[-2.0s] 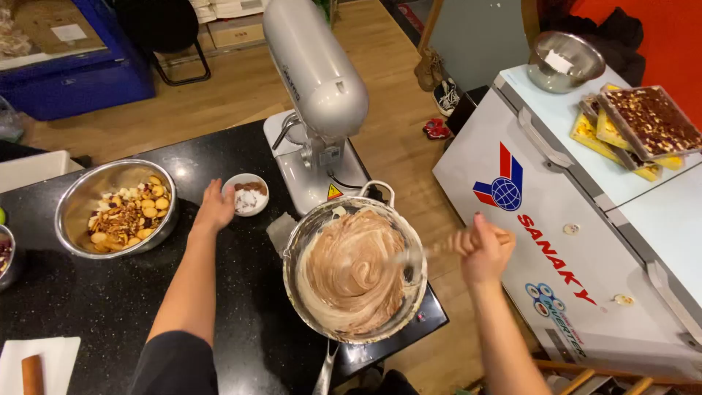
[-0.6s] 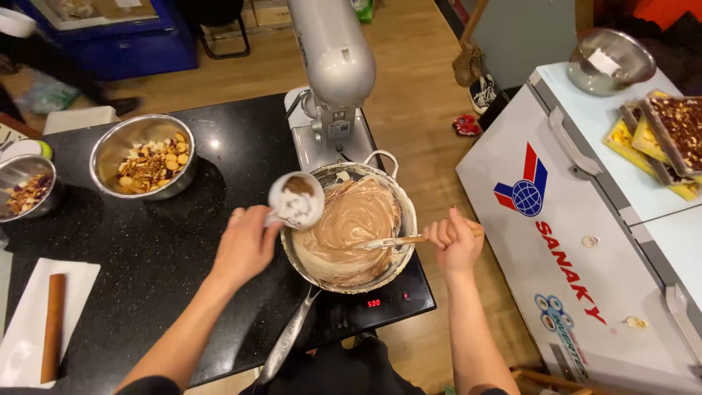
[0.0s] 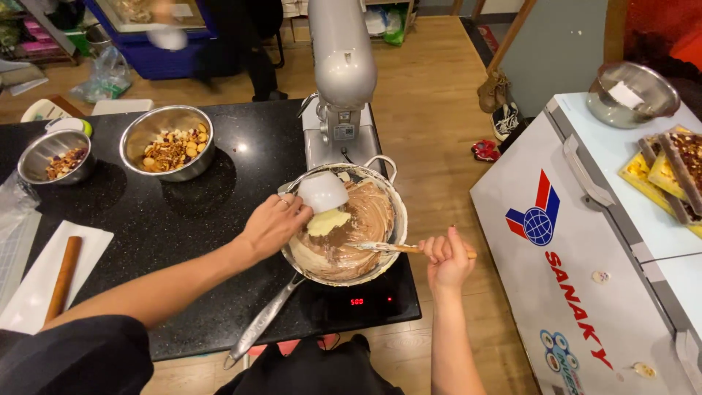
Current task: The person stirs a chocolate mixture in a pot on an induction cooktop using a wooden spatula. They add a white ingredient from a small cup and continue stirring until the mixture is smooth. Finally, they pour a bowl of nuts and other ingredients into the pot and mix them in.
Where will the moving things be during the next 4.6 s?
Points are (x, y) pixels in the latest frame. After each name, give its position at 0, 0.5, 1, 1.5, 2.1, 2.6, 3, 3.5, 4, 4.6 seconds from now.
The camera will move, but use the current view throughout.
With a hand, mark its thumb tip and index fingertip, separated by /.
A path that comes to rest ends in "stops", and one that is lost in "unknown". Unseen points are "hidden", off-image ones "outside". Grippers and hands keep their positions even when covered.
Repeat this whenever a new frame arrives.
small white plastic measuring cup: (321, 192) (299, 193) (273, 180) (260, 187) (270, 175) stops
wooden spatula: (410, 249) (414, 245) (418, 242) (417, 235) (380, 195) (283, 195) (313, 266) (407, 213) (341, 179) (319, 251)
long-handled metal pot of chocolate mixture: (343, 225) (343, 225) (343, 225) (343, 225) (328, 219) (330, 224) stops
left hand: (297, 218)/(301, 212) (278, 222)/(282, 218) (261, 202)/(250, 200) (253, 201)/(253, 208) (304, 328)/(292, 312) (267, 312)/(271, 285) (262, 307)/(259, 285) (269, 314)/(255, 301) (271, 320)/(262, 299) (263, 311)/(257, 284)
right hand: (454, 228)/(452, 263) (462, 225)/(463, 256) (486, 226)/(465, 256) (502, 244)/(464, 263) (423, 164)/(406, 193) (265, 142)/(284, 166) (287, 318)/(320, 304) (463, 202)/(443, 224) (375, 127)/(376, 155) (278, 296)/(315, 286)

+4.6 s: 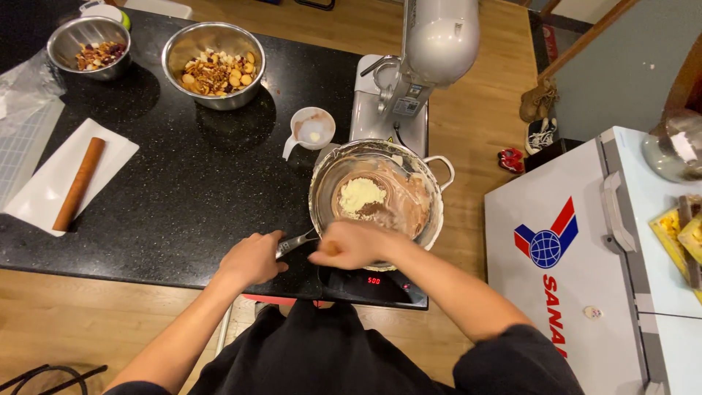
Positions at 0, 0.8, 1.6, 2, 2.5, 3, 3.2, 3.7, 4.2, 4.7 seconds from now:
wooden spatula: (360, 227) (391, 161) (439, 199) (439, 223) (366, 259) (441, 207) (438, 185) (362, 169) (362, 257) (465, 234)
right hand: (309, 260)/(347, 260) (441, 113)/(432, 135) (470, 172)/(467, 196) (500, 237)/(477, 242) (361, 282)/(364, 306) (499, 199)/(473, 234) (502, 174)/(478, 200) (380, 109)/(391, 136) (338, 298)/(375, 301) (543, 240)/(506, 264)

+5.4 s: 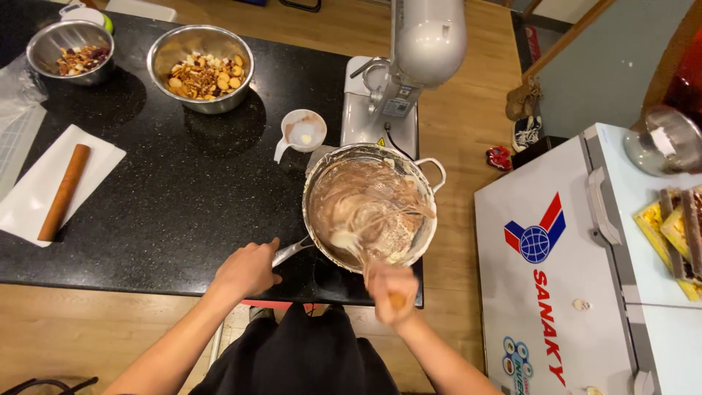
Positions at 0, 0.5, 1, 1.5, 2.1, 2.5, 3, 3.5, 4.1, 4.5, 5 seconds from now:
wooden spatula: (370, 267) (432, 200) (386, 167) (341, 208) (445, 202) (456, 242) (367, 229) (408, 230) (406, 163) (337, 192) (391, 263)
left hand: (278, 281)/(276, 243) (278, 279)/(278, 243) (279, 284)/(280, 244) (267, 276)/(277, 243) (286, 269)/(279, 244) (279, 281)/(281, 261) (280, 272)/(279, 249) (279, 271)/(278, 252) (277, 282)/(269, 271) (266, 271)/(273, 250) (260, 272)/(267, 263)
right hand: (372, 279)/(372, 304) (488, 184)/(475, 222) (434, 135)/(426, 156) (313, 194)/(339, 211) (486, 186)/(481, 213) (520, 258)/(489, 271) (382, 233)/(371, 266) (399, 231)/(398, 245) (452, 133)/(439, 157) (311, 149)/(330, 169) (389, 314)/(395, 309)

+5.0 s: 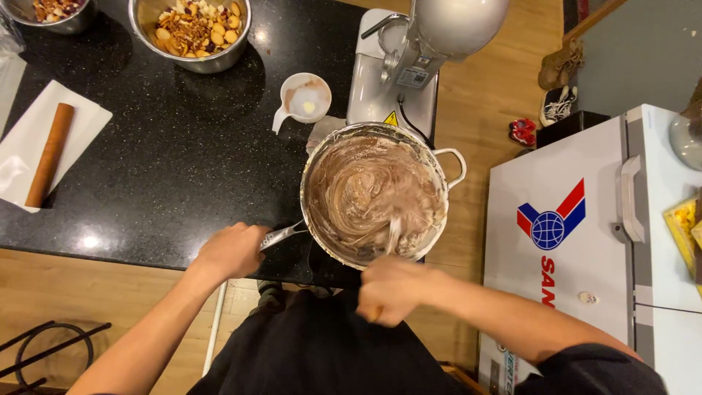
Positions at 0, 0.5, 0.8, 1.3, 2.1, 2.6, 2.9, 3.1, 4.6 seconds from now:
wooden spatula: (388, 258) (400, 196) (410, 251) (416, 182) (440, 180) (452, 239) (415, 178) (394, 217) (407, 236)
left hand: (250, 256)/(259, 245) (264, 260)/(263, 252) (264, 254)/(266, 246) (261, 258)/(261, 248) (260, 262)/(261, 249) (263, 265)/(262, 250) (268, 271)/(266, 255) (269, 270)/(265, 256) (275, 278)/(272, 260)
right hand: (381, 312)/(388, 307) (438, 200)/(426, 223) (437, 255)/(442, 279) (455, 179)/(443, 204) (484, 176)/(470, 204) (489, 218)/(499, 247) (468, 180)/(457, 198) (443, 210)/(440, 233) (455, 222)/(451, 244)

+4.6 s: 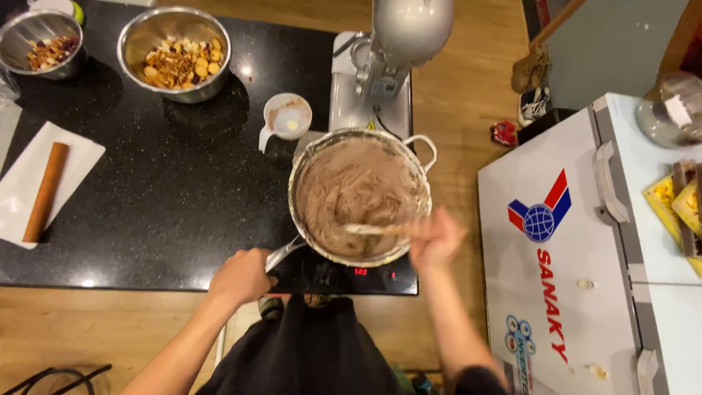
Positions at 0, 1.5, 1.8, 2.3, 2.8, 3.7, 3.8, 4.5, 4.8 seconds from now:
wooden spatula: (397, 230) (436, 194) (430, 169) (451, 190) (416, 225) (361, 280) (343, 276) (331, 187) (346, 214)
left hand: (273, 283)/(270, 267) (292, 277)/(282, 273) (282, 283)/(278, 274) (282, 281)/(279, 273) (282, 280)/(286, 278) (322, 314)/(316, 294) (319, 315)/(317, 291) (312, 307)/(311, 273) (293, 292)/(295, 271)
right hand: (440, 211)/(440, 233) (459, 170)/(467, 199) (476, 140)/(479, 160) (482, 175)/(484, 162) (420, 223)/(456, 243) (362, 292)/(372, 332) (339, 285)/(350, 315) (342, 164)/(344, 183) (344, 189)/(351, 189)

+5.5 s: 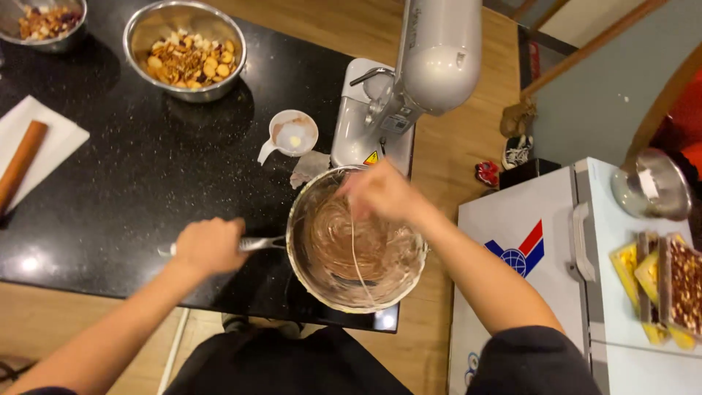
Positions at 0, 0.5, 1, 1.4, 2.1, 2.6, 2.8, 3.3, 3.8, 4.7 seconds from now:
wooden spatula: (358, 191) (401, 184) (429, 156) (466, 212) (441, 324) (466, 284) (469, 280) (438, 323) (390, 332) (392, 213)
left hand: (247, 252)/(237, 241) (245, 240)/(239, 229) (269, 225)/(244, 212) (245, 223)/(234, 197) (234, 208)/(233, 189) (248, 215)/(244, 190) (247, 216)/(237, 191) (239, 228)/(221, 209) (241, 239)/(225, 223) (254, 258)/(243, 242)
right hand: (345, 188)/(357, 211) (406, 188)/(420, 210) (487, 106)/(475, 147) (532, 183)/(511, 216) (522, 334)/(487, 349) (579, 310)/(523, 329) (564, 296)/(515, 313) (514, 350)/(470, 365) (456, 357)/(429, 372) (423, 214)/(402, 215)

